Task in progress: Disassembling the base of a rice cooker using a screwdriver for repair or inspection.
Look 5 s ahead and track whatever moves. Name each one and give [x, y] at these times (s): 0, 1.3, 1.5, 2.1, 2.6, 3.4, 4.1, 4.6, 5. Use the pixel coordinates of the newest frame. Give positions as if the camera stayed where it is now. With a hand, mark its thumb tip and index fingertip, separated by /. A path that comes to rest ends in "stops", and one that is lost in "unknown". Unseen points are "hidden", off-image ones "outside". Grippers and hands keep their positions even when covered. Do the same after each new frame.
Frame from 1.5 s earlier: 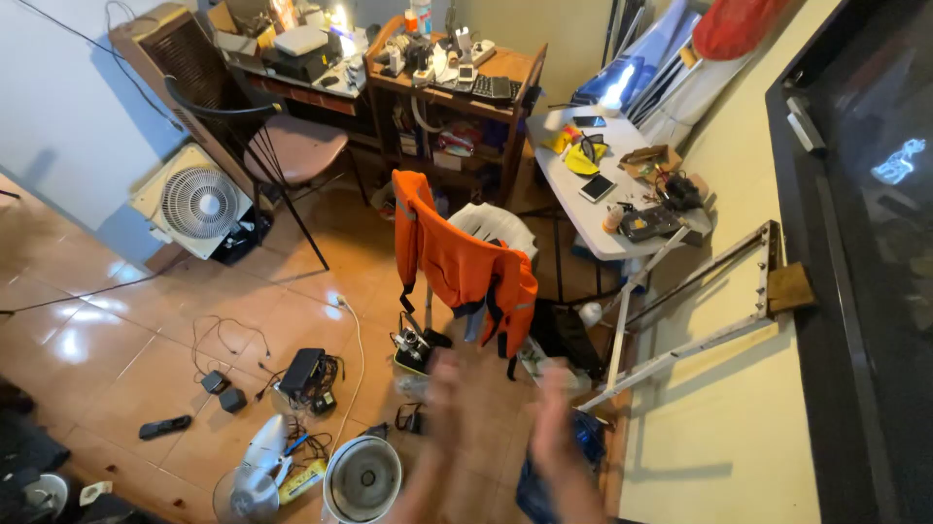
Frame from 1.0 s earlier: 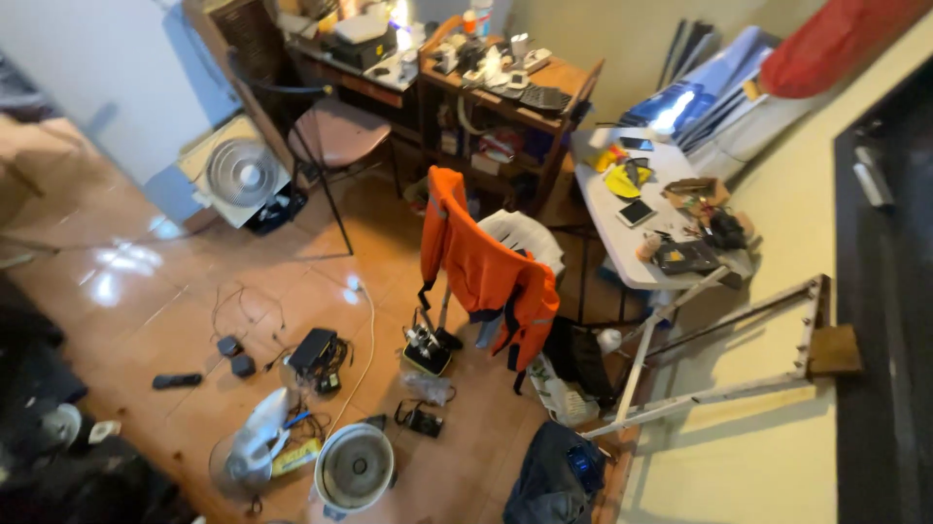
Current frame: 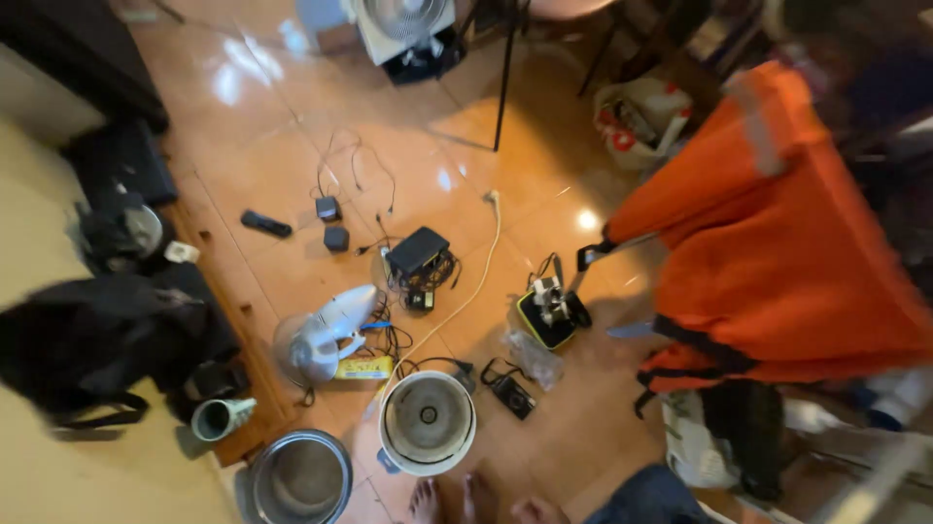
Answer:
white rice cooker body: [427, 424] [469, 383] [464, 399] [463, 389] [469, 384] [481, 370] stops
left hand: [398, 475]/[401, 476] [431, 369]/[439, 349] [430, 375]/[434, 369] [469, 399]/[472, 392] [444, 399]/[438, 402] [448, 394]/[440, 374] [444, 389]/[441, 376] [427, 352]/[430, 350] [432, 345]/[429, 339]
right hand: [498, 502]/[503, 516] [509, 386]/[508, 365] [497, 393]/[503, 376] [501, 369]/[507, 355] [480, 398]/[482, 394] [503, 376]/[499, 373] [478, 374]/[485, 366] [469, 380]/[473, 371] [535, 365]/[537, 356]

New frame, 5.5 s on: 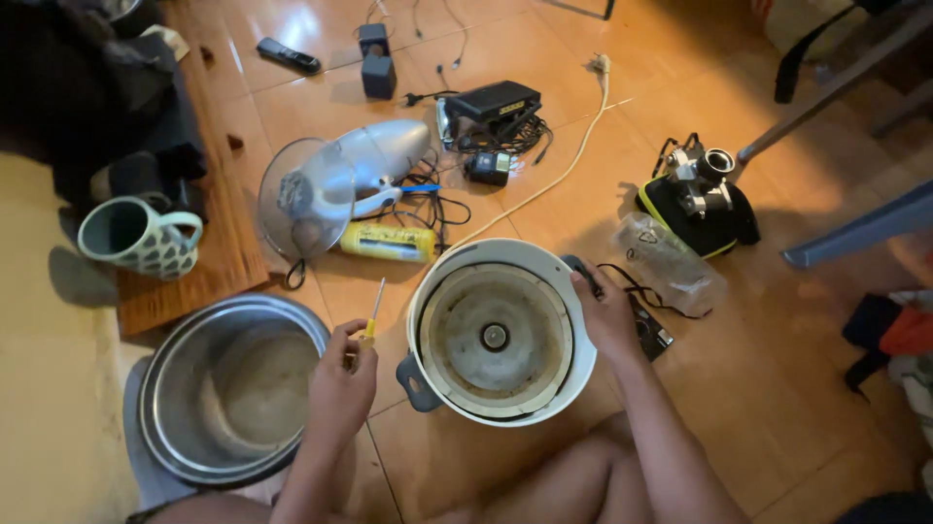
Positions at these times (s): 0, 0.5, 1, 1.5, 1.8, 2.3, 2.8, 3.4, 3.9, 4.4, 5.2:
white rice cooker body: [503, 332] [475, 364] [477, 361] [483, 356] [482, 355] [482, 356] [480, 364] [471, 395] stops
small yellow screwdriver: [370, 327] [492, 370] [490, 373] [530, 345] [543, 352] [543, 352] [539, 355] [533, 369] [535, 368] [517, 370] [515, 367]
left hand: [367, 350]/[369, 329] [482, 393]/[483, 376] [482, 396]/[479, 377] [521, 354]/[529, 337] [533, 362]/[555, 335] [522, 362]/[551, 326] [531, 361]/[554, 339] [528, 380]/[539, 374] [531, 376]/[536, 388] [509, 394]/[510, 365] [496, 401]/[489, 374]
right hand: [575, 275]/[580, 262] [563, 336]/[573, 300] [503, 349]/[497, 346] [582, 306]/[579, 291] [573, 310]/[568, 293] [578, 309]/[570, 288] [575, 318]/[569, 298] [571, 331]/[557, 329] [565, 341]/[560, 316] [548, 375]/[535, 362] [544, 374]/[538, 344]

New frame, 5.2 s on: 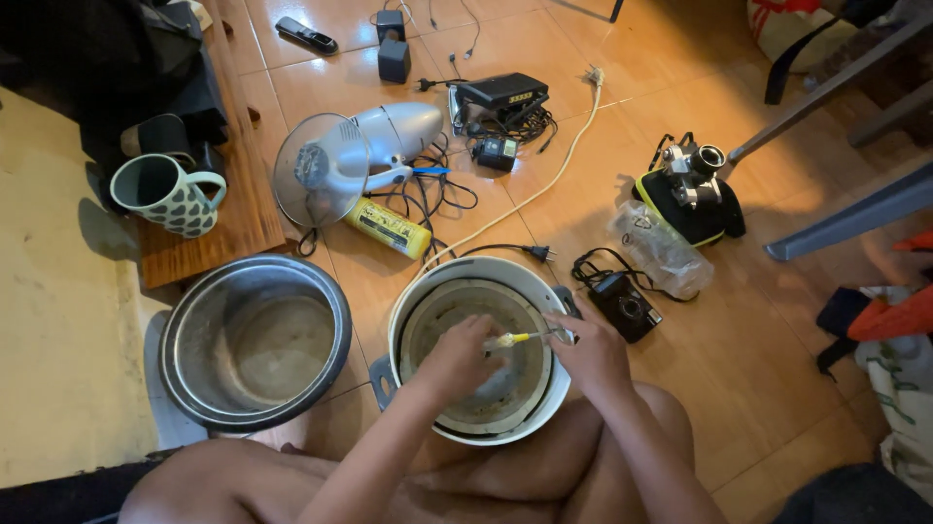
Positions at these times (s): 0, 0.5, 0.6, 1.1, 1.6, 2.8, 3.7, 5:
left hand: [504, 356]/[497, 333] [512, 356]/[502, 343] [505, 354]/[501, 337] [514, 347]/[503, 367] [514, 347]/[501, 363] [507, 346]/[496, 348] [515, 338]/[489, 357] [514, 341]/[507, 320]
right hand: [547, 338]/[543, 310] [557, 334]/[556, 292] [580, 321]/[583, 282] [581, 324]/[568, 326] [575, 325]/[571, 320] [558, 325]/[555, 322] [551, 315]/[554, 312] [550, 314]/[550, 310]

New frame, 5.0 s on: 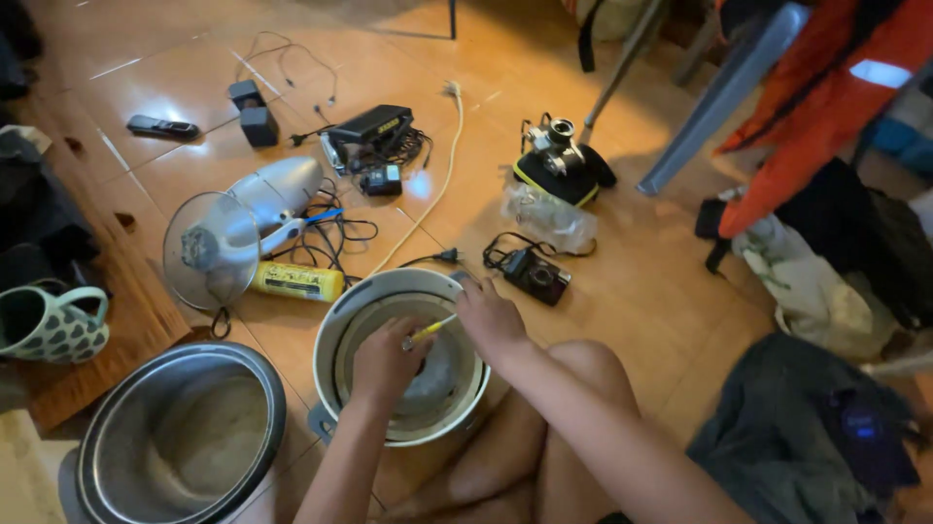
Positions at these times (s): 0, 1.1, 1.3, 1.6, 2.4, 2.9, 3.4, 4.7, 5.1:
small yellow screwdriver: [432, 329] [428, 338] [427, 334] [427, 327] [427, 324] [423, 312] stops
left hand: [435, 340]/[424, 324] [431, 347]/[424, 341] [431, 347]/[422, 342] [429, 334]/[436, 319] [430, 336]/[437, 309] [419, 324]/[417, 317] [440, 331]/[419, 315] [431, 330]/[411, 326] [422, 321]/[411, 333]
right hand: [461, 304]/[461, 302] [514, 309]/[516, 299] [504, 349]/[505, 343] [500, 345]/[501, 345] [465, 273]/[439, 270] [466, 275]/[442, 272] [448, 283]/[442, 275] [456, 295]/[452, 293] [456, 293]/[454, 288]

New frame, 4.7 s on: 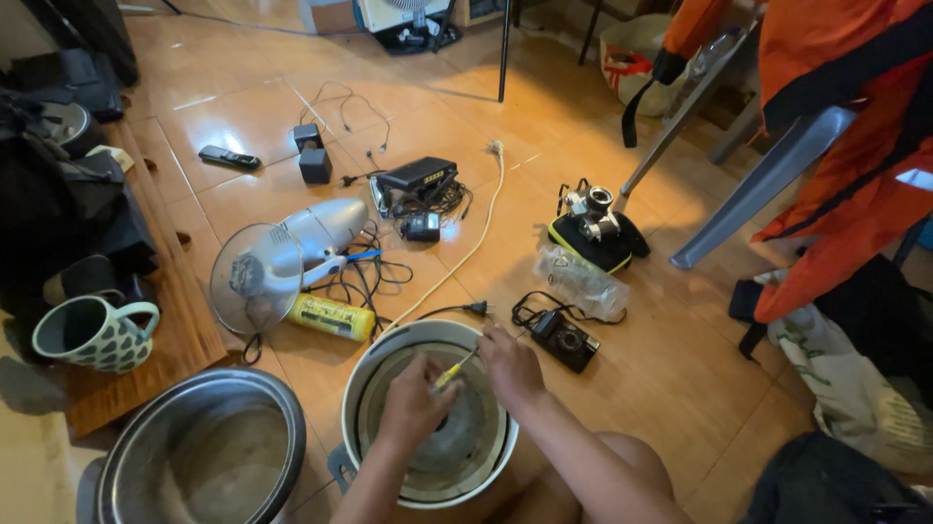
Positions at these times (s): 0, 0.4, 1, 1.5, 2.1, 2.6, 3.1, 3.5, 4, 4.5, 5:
left hand: [459, 386]/[439, 379] [449, 375]/[437, 385] [452, 380]/[453, 363] [458, 379]/[458, 365] [453, 384]/[456, 371] [444, 380]/[449, 373] [449, 380]/[446, 371] [451, 386]/[442, 374] [452, 385]/[439, 375] [456, 380]/[443, 377] [450, 385]/[435, 377]
right hand: [485, 352]/[482, 350] [486, 350]/[483, 344] [494, 340]/[491, 325] [499, 339]/[494, 328] [499, 339]/[494, 328] [497, 334]/[491, 324] [501, 334]/[490, 323] [500, 339]/[489, 326] [501, 336]/[488, 323] [498, 337]/[487, 324] [483, 350]/[482, 329]

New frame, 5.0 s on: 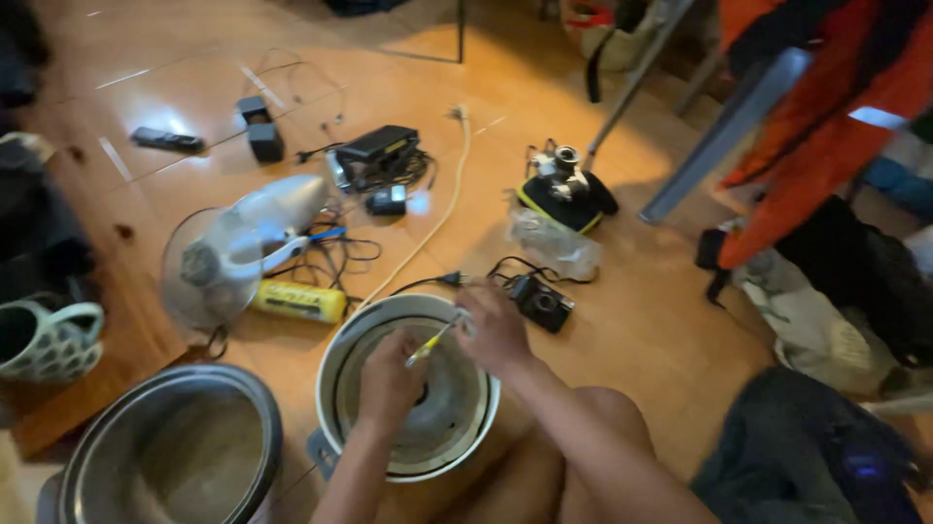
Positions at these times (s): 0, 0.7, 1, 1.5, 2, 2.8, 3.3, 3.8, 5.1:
right hand: [457, 321]/[455, 301] [457, 320]/[455, 317] [455, 323]/[456, 320] [470, 329]/[460, 292] [473, 326]/[460, 301] [466, 327]/[451, 299] [465, 327]/[450, 299] [465, 322]/[455, 296] [456, 317]/[446, 309]

